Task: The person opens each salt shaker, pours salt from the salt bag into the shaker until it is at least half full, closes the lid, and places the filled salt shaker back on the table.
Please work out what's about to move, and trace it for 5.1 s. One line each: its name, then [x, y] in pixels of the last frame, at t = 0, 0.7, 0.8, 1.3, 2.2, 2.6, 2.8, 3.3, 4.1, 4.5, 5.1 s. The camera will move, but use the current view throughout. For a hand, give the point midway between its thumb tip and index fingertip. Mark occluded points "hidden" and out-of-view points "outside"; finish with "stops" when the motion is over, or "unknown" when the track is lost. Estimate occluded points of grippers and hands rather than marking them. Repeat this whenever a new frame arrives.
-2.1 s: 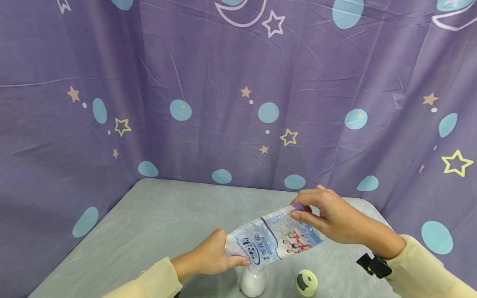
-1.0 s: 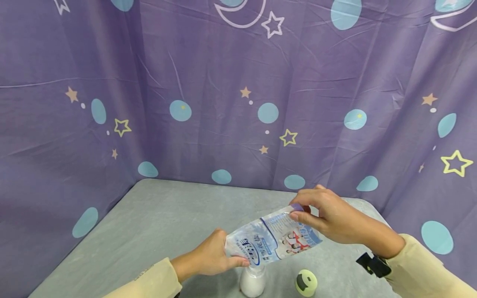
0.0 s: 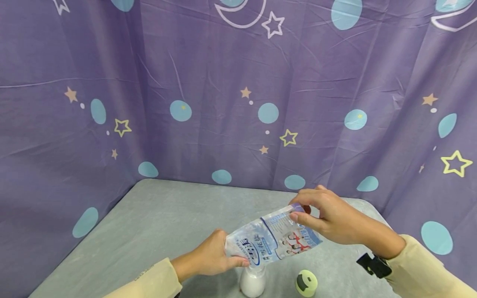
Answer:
blue and white salt bag: [274, 238] [273, 237] [273, 237] [274, 238] [277, 238] [280, 239] [281, 241] [283, 242] [283, 243] [283, 242] [280, 236]
left hand: [243, 262] [243, 262] [242, 262] [243, 262] [244, 260] [245, 258] [244, 257] [244, 254] [243, 245] [241, 239] [244, 224]
right hand: [286, 217] [286, 217] [286, 217] [287, 218] [295, 222] [300, 224] [302, 226] [306, 230] [309, 239] [307, 244] [303, 244]

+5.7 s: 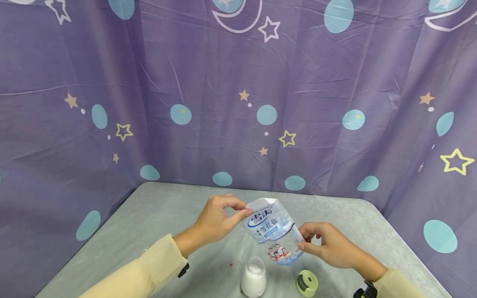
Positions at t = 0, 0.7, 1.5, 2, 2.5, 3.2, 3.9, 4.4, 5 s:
left hand: [246, 214] [250, 209] [260, 205] [262, 204] [263, 206] [251, 208] [237, 220] [234, 231] [232, 242]
right hand: [293, 246] [284, 245] [280, 246] [280, 250] [280, 249] [282, 249] [284, 248] [288, 247] [290, 249]

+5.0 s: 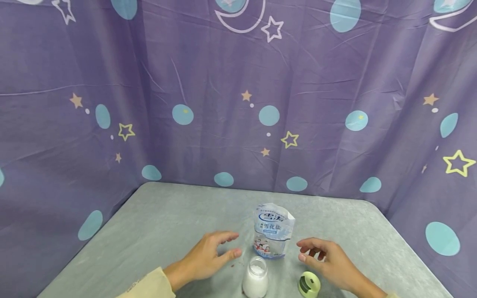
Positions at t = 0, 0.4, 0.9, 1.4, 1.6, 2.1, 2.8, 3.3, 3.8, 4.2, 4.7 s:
light green shaker lid: [309, 285] [309, 285] [309, 285] [309, 285] [309, 285] [310, 284] [303, 276] [297, 272] [293, 270] [291, 269] [288, 267]
left hand: [235, 242] [234, 248] [235, 253] [235, 256] [235, 257] [236, 260] [239, 270] [243, 275] [246, 277] [248, 279] [252, 279]
right hand: [292, 250] [294, 255] [297, 265] [301, 278] [300, 281] [300, 285] [294, 275] [289, 271] [285, 270] [283, 268] [279, 266]

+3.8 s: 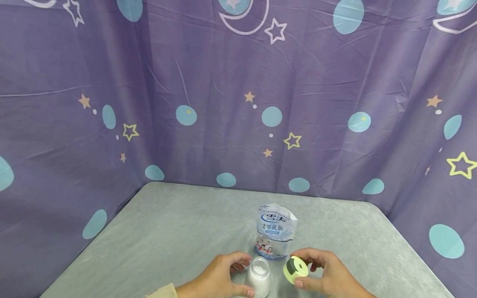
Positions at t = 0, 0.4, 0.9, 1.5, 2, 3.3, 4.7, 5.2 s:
light green shaker lid: [296, 270] [293, 269] [290, 267] [287, 266] [284, 266] [269, 260] [263, 262] [265, 264]
left hand: [249, 277] [251, 279] [255, 279] [257, 281] [257, 284] stops
right hand: [287, 270] [285, 268] [282, 266] [278, 265] [275, 265] [260, 259] [252, 263] [253, 267]

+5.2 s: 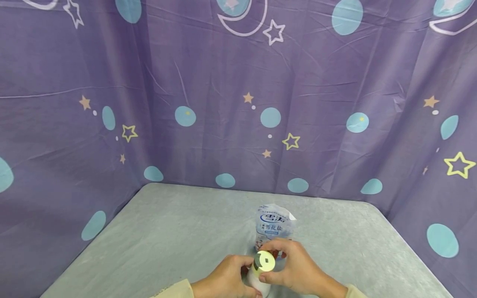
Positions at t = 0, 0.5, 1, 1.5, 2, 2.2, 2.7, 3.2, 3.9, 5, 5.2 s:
light green shaker lid: [264, 263] [268, 264] [271, 264] [275, 266] [278, 266] [278, 266] stops
right hand: [253, 267] [257, 266] [261, 266] [265, 269] [268, 270] [269, 271] [272, 271] stops

